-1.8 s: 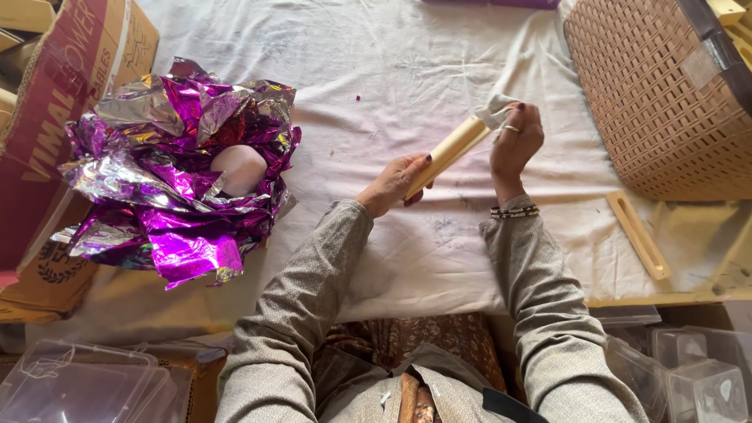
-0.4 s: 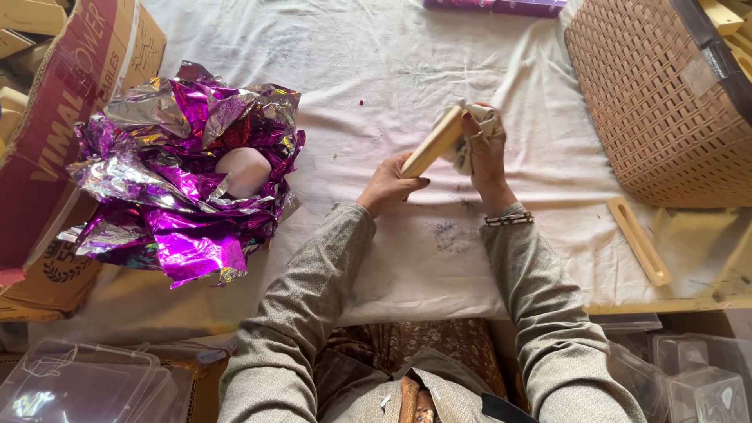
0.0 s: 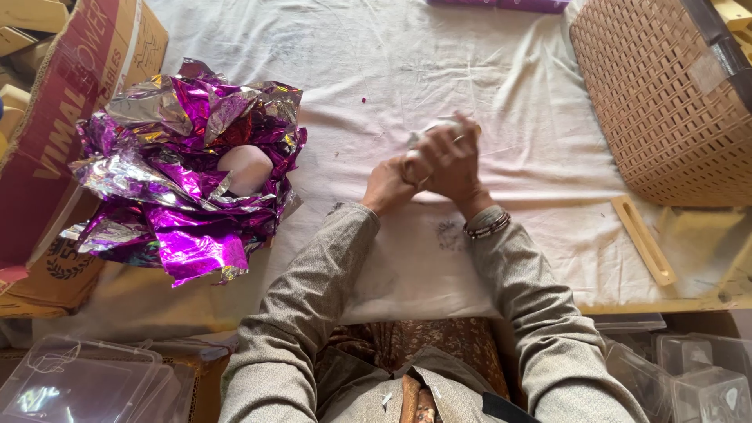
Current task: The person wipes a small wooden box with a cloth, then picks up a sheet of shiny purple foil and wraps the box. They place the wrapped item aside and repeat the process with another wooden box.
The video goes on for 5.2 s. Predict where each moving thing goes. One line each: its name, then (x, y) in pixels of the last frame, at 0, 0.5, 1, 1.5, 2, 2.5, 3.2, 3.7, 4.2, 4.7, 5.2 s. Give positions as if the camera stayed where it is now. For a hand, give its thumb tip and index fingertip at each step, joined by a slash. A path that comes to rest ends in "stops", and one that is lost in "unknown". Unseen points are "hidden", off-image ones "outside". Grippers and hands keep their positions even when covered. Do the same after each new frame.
small wooden box: (421, 143) (430, 143) (446, 153) (442, 137) (428, 137) (412, 148) (406, 147) stops
white wiping cloth: (437, 129) (470, 123) (488, 128) (441, 139) (537, 108) (535, 124) stops
purple foil sheet: hidden hidden hidden hidden hidden hidden hidden hidden hidden (189, 102) (179, 69)
left hand: (432, 181)/(416, 176) (424, 180)/(415, 158) (425, 185)/(425, 162) (421, 175)/(420, 147) (415, 163)/(404, 149) (406, 164)/(401, 139) (400, 159)/(394, 138) (395, 138)/(393, 121) (230, 60)/(214, 58) (159, 86)/(151, 90) (84, 34)/(68, 39)
right hand: (410, 159)/(416, 148) (472, 127)/(469, 125) (512, 100)/(490, 109) (439, 124)/(441, 112) (521, 100)/(574, 80) (419, 163)/(416, 134) (419, 156)/(412, 135) (414, 157)/(410, 135) stops

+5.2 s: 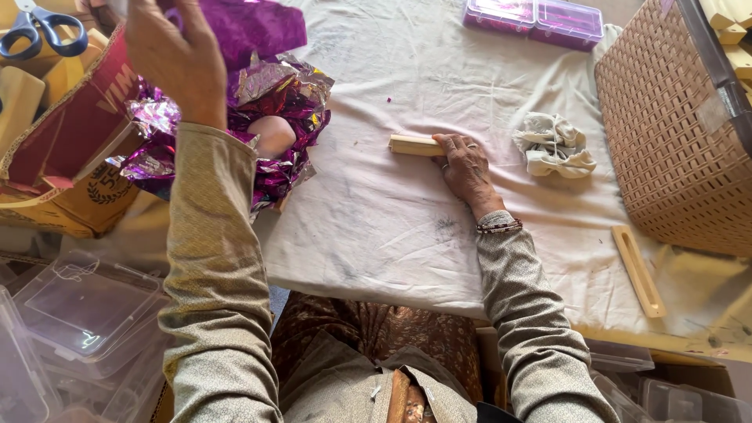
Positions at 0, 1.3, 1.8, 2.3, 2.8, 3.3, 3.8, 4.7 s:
small wooden box: (425, 146) (450, 136) (487, 127) (458, 113) (465, 113) (426, 153) stops
purple foil sheet: (244, 29) (397, 131) (400, 135) (414, 115) (434, 130) (437, 123) (435, 124) (427, 122)
left hand: outside (436, 158)/(423, 150) (393, 167)/(390, 165) (429, 158)/(433, 149) (434, 156)/(430, 134) (424, 157)/(425, 136) (405, 179)/(415, 165) (412, 138)/(409, 138)
right hand: (432, 156)/(435, 136) (470, 146)/(468, 130) (494, 145)/(504, 126) (461, 129)/(479, 112) (471, 130)/(486, 113) (441, 170)/(436, 146) (438, 161)/(436, 140) (446, 152)/(447, 144)

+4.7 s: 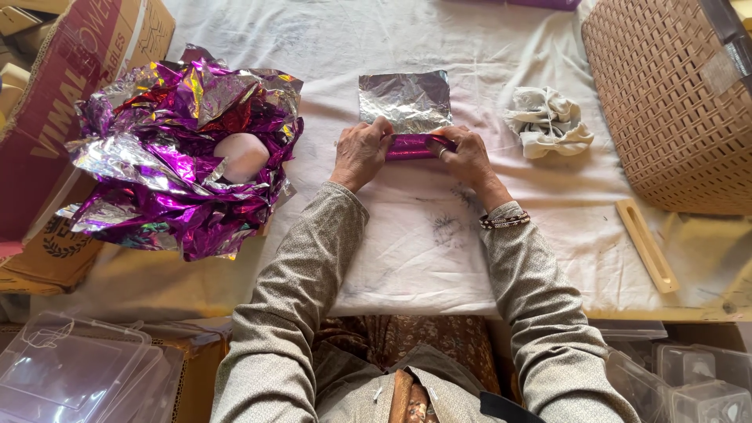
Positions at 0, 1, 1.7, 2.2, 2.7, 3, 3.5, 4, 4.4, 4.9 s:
purple foil sheet: (405, 115) (408, 114) (406, 112) (415, 118) (415, 120) (416, 119) (414, 133) (414, 129) (415, 137) (414, 139)
left hand: (392, 135)/(389, 135) (410, 148)/(407, 135) (396, 149)/(395, 129) (397, 152)/(396, 129) (390, 149)/(394, 126) (385, 143)/(395, 118) (390, 145)/(388, 135) (396, 150)/(397, 118) (395, 151)/(393, 135) (397, 152)/(395, 127)
right hand: (430, 145)/(430, 136) (456, 134)/(450, 121) (431, 150)/(428, 126) (437, 155)/(430, 135) (433, 141)/(439, 136) (428, 156)/(439, 135) (435, 148)/(438, 140) (435, 141)/(444, 136) (435, 153)/(442, 135) (436, 146)/(443, 138)

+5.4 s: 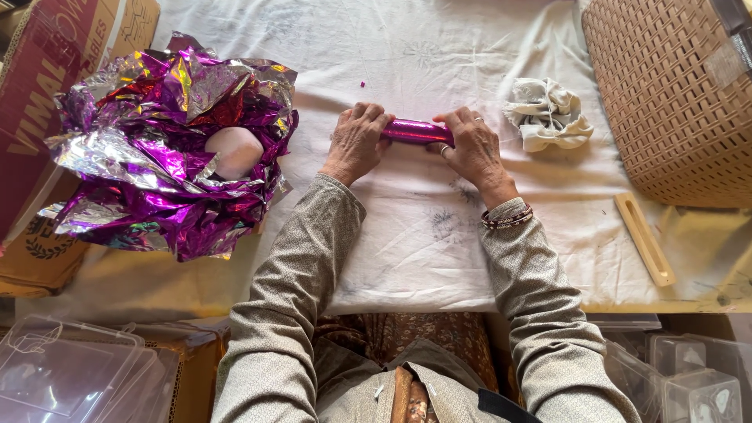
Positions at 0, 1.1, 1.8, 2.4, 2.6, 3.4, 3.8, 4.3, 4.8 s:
small wooden box: (414, 132) (415, 133) (416, 134) (414, 127) (415, 128) (561, 62) (584, 90) (582, 97) (594, 94)
purple foil sheet: (414, 132) (415, 133) (416, 134) (414, 127) (414, 128) (560, 59) (583, 87) (581, 95) (593, 91)
left hand: (392, 145)/(391, 116) (388, 142)/(390, 119) (390, 135)/(387, 120) (390, 132)/(391, 113) (388, 131)/(388, 114) (386, 137)/(381, 104) (382, 134)/(382, 110) (381, 134)/(382, 117) (377, 132)/(379, 118)
right hand: (429, 149)/(436, 120) (437, 147)/(441, 126) (438, 146)/(440, 122) (440, 140)/(440, 117) (440, 143)/(440, 119) (564, 90)/(587, 86) (587, 112)/(603, 107) (576, 117)/(603, 117) (596, 295)/(598, 276)

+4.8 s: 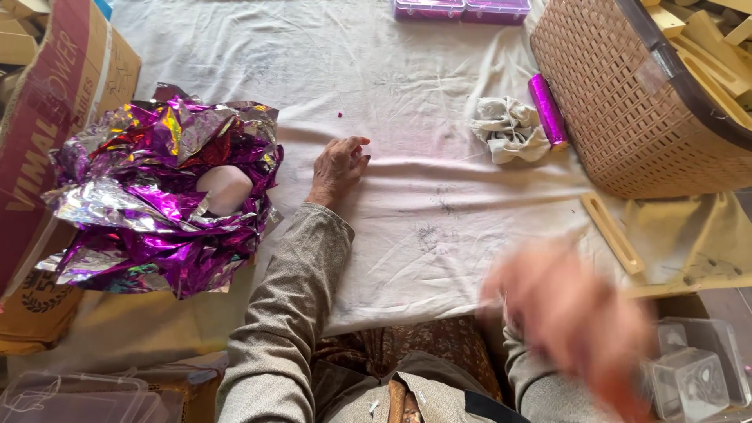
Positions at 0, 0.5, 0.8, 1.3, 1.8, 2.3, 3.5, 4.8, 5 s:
right hand: (582, 286)/(581, 270) (470, 420)/(506, 396) outside/(520, 398) outside (675, 401)/(667, 404) (619, 152)/(621, 136) (706, 65)/(733, 59) (660, 6)/outside (668, 13)/(720, 4)

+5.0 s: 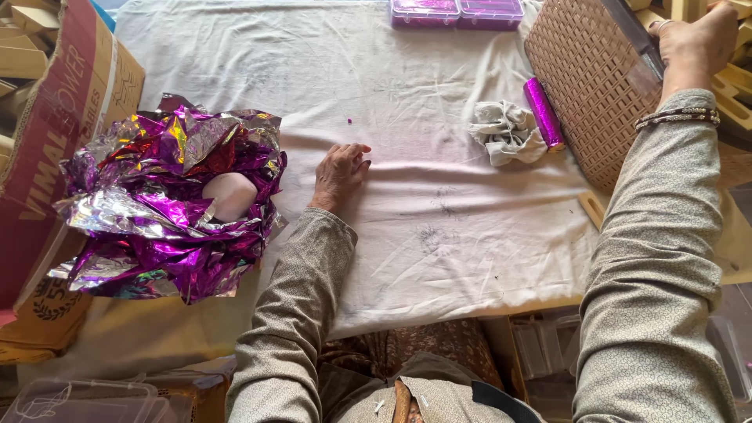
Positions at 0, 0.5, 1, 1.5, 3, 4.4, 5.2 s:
white wiping cloth: (506, 133) (506, 133) (506, 133) (506, 133) (417, 149) (385, 202) (452, 147)
flat wooden box piece: hidden (686, 25) (462, 106) (380, 152) (413, 169) (416, 157) (407, 162)
slotted wooden box piece: (687, 12) (745, 25) (551, 71) (423, 139) (411, 149) stops
left hand: (368, 163)/(369, 151) (369, 162)/(368, 151) (379, 164)/(365, 135) (373, 166)/(363, 147) (390, 165)/(401, 178) (397, 186)/(402, 186) (408, 195)/(400, 181)
right hand: (657, 22)/(708, 13) (739, 18)/(739, 23) (521, 87)/(520, 87) (431, 124)/(442, 111) (418, 143)/(431, 150) (373, 205)/(379, 186) (448, 134)/(454, 138)

